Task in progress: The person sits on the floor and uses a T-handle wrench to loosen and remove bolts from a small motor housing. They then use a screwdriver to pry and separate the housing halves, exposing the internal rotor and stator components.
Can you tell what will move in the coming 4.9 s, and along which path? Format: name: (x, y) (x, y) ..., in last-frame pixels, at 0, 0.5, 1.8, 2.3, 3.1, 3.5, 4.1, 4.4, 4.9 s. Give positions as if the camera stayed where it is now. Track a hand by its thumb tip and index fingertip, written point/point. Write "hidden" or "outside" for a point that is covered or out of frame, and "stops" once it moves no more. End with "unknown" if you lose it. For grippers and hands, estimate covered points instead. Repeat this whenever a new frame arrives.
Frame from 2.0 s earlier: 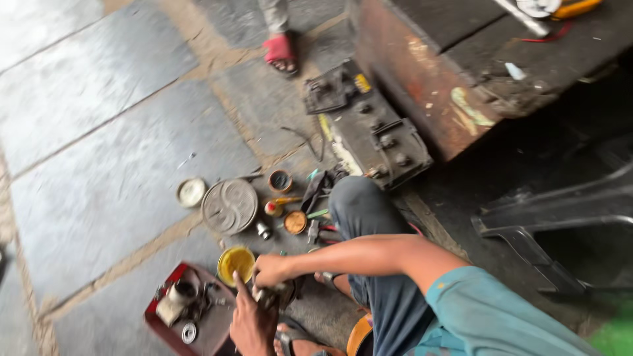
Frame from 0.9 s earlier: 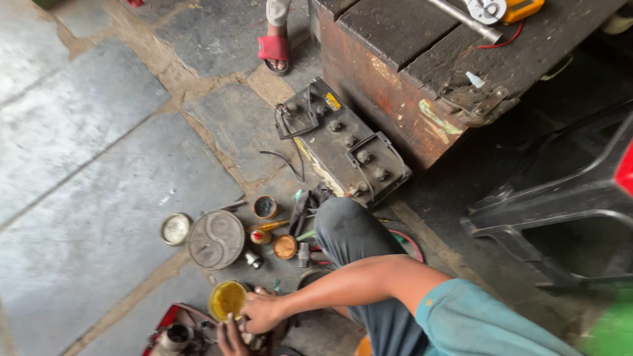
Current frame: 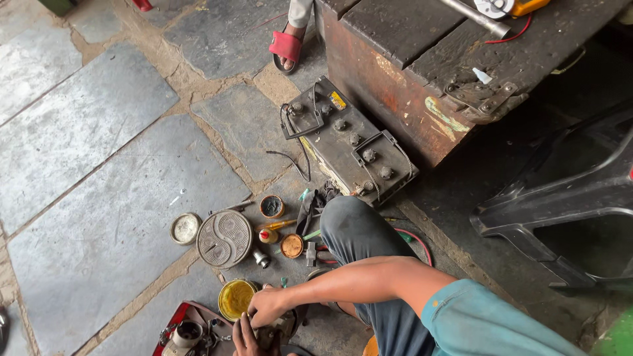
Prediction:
metal starter motor assembly: (269, 331) (269, 329) (276, 314) (280, 316) (283, 325) (282, 323) stops
hammer with wooden handle: (318, 256) (318, 256) (318, 256) (318, 256) (318, 256) (322, 247) (311, 222) (325, 226) (325, 226)
left hand: (281, 330)/(241, 309) (281, 325)/(244, 302) (282, 328)/(254, 312) (282, 332)/(254, 314) (291, 339)/(263, 319) (290, 347)/(263, 325) (287, 351)/(259, 325) (284, 348)/(257, 324) (282, 340)/(254, 322)
right hand: (249, 327)/(253, 324) (250, 327)/(257, 324) outside (465, 58)/(485, 46) (333, 249)/(341, 236) (327, 254)/(337, 234) (329, 232)/(332, 227) (351, 251)/(351, 246) unknown

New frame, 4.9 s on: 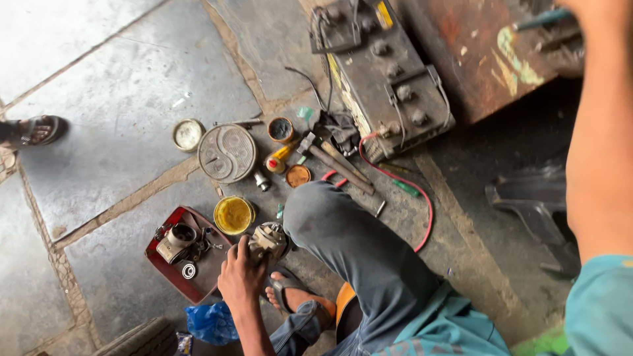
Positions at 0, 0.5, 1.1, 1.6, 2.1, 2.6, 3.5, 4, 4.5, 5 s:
pair of blue T-handle wrenches: hidden (443, 187) (274, 231) stops
green T-handle wrench: hidden hidden hidden outside (608, 26) (512, 102) (395, 193) (395, 193) (395, 193) hidden
left hand: (268, 257)/(244, 237) (268, 254)/(244, 232) (268, 257)/(246, 234) (269, 251)/(246, 230) (268, 254)/(246, 234) (265, 264)/(246, 240) (247, 268)/(243, 243) (263, 259)/(246, 235) (275, 247)/(253, 235) (269, 239)/(260, 233)

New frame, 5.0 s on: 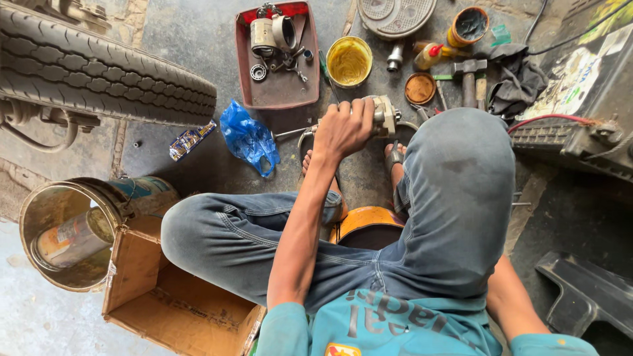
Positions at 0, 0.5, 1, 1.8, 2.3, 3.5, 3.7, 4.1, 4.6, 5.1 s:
steel T-handle wrench with dark handle: hidden hidden hidden (443, 92) (430, 86) (430, 83) (441, 72) (435, 79) (432, 80) (424, 77)
left hand: (363, 116)/(361, 103) (361, 129)/(360, 96) (360, 128)/(357, 100) (363, 127)/(356, 105) (361, 136)/(357, 108) (355, 121)/(352, 92) (356, 123)/(350, 90) (358, 120)/(352, 95) (357, 120)/(356, 97) (364, 124)/(355, 98)
right hand: (430, 164)/(428, 167) (500, 163)/(500, 166) (561, 76)/(558, 77) (463, 91)/(468, 89) (448, 84)/(459, 77) (454, 64)/(473, 78) (467, 63)/(476, 65) (461, 77)/(471, 74) (468, 77)/(473, 73) (461, 75)/(465, 69)

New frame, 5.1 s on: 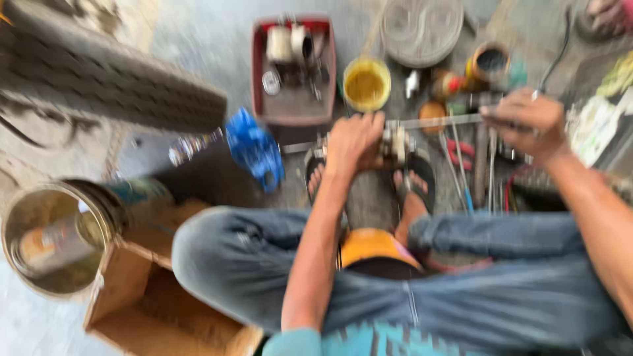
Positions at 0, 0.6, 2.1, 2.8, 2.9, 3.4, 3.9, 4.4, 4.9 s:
steel T-handle wrench with dark handle: (450, 121) (452, 112) (451, 118) (476, 134) (476, 133) (458, 142) (458, 148) (453, 133) (447, 130)
left hand: (380, 155)/(375, 129) (378, 151)/(378, 127) (381, 142)/(380, 130) (406, 165)/(387, 130) (409, 163)/(387, 129) (391, 155)/(387, 127) (383, 151)/(384, 137) (380, 142)/(380, 130) (381, 139)/(380, 126)
right hand: (486, 121)/(491, 116) (487, 93)/(481, 102) (483, 99)/(483, 108) (510, 133)/(516, 126) (507, 134)/(511, 127) (492, 142)/(492, 136) (485, 120)/(496, 140) (517, 95)/(497, 113) (505, 76)/(490, 115)

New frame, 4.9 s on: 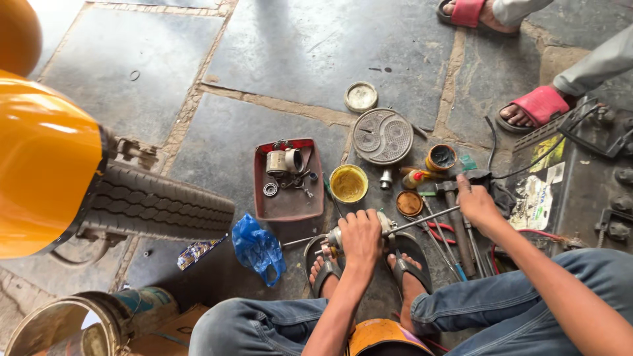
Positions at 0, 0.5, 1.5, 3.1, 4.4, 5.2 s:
metal starter motor assembly: (366, 228) (366, 229) (369, 234) (368, 228) (335, 245) (389, 227)
steel T-handle wrench with dark handle: (427, 218) (424, 215) (424, 220) (424, 219) (450, 232) (450, 232)
left hand: (372, 232)/(369, 220) (376, 233)/(373, 209) (367, 240)/(359, 221) (365, 235)/(364, 206) (305, 217)/(284, 221) (385, 238)/(361, 215)
right hand: (459, 171)/(459, 201) (443, 195)/(446, 201) (454, 219)/(446, 208) (445, 205)/(441, 202) (338, 243)/(325, 225) (405, 243)/(399, 209)

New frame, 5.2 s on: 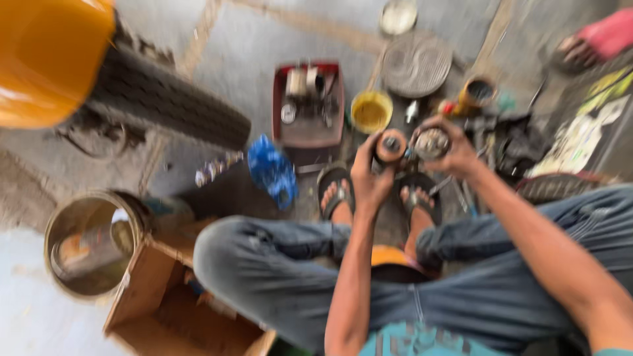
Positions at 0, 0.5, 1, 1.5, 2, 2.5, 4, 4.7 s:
metal starter motor assembly: (405, 146) (415, 146) (422, 143) (422, 145) (416, 142) (409, 153) stops
dark cylindrical motor housing with cable: hidden hidden hidden hidden hidden hidden (297, 41) (321, 153)
left hand: (399, 158)/(378, 132) (407, 159)/(385, 142) (405, 160)/(382, 144) (403, 161)/(378, 147) (404, 163)/(376, 148) (348, 139)/(350, 128) (296, 47)/(282, 26) (285, 171)/(341, 129)
right hand: (419, 167)/(419, 131) (417, 169)/(410, 142) (418, 170)/(409, 144) (417, 171)/(408, 144) (419, 170)/(409, 145) (479, 162)/(469, 123) (463, 201)/(461, 169) (432, 200)/(427, 177)

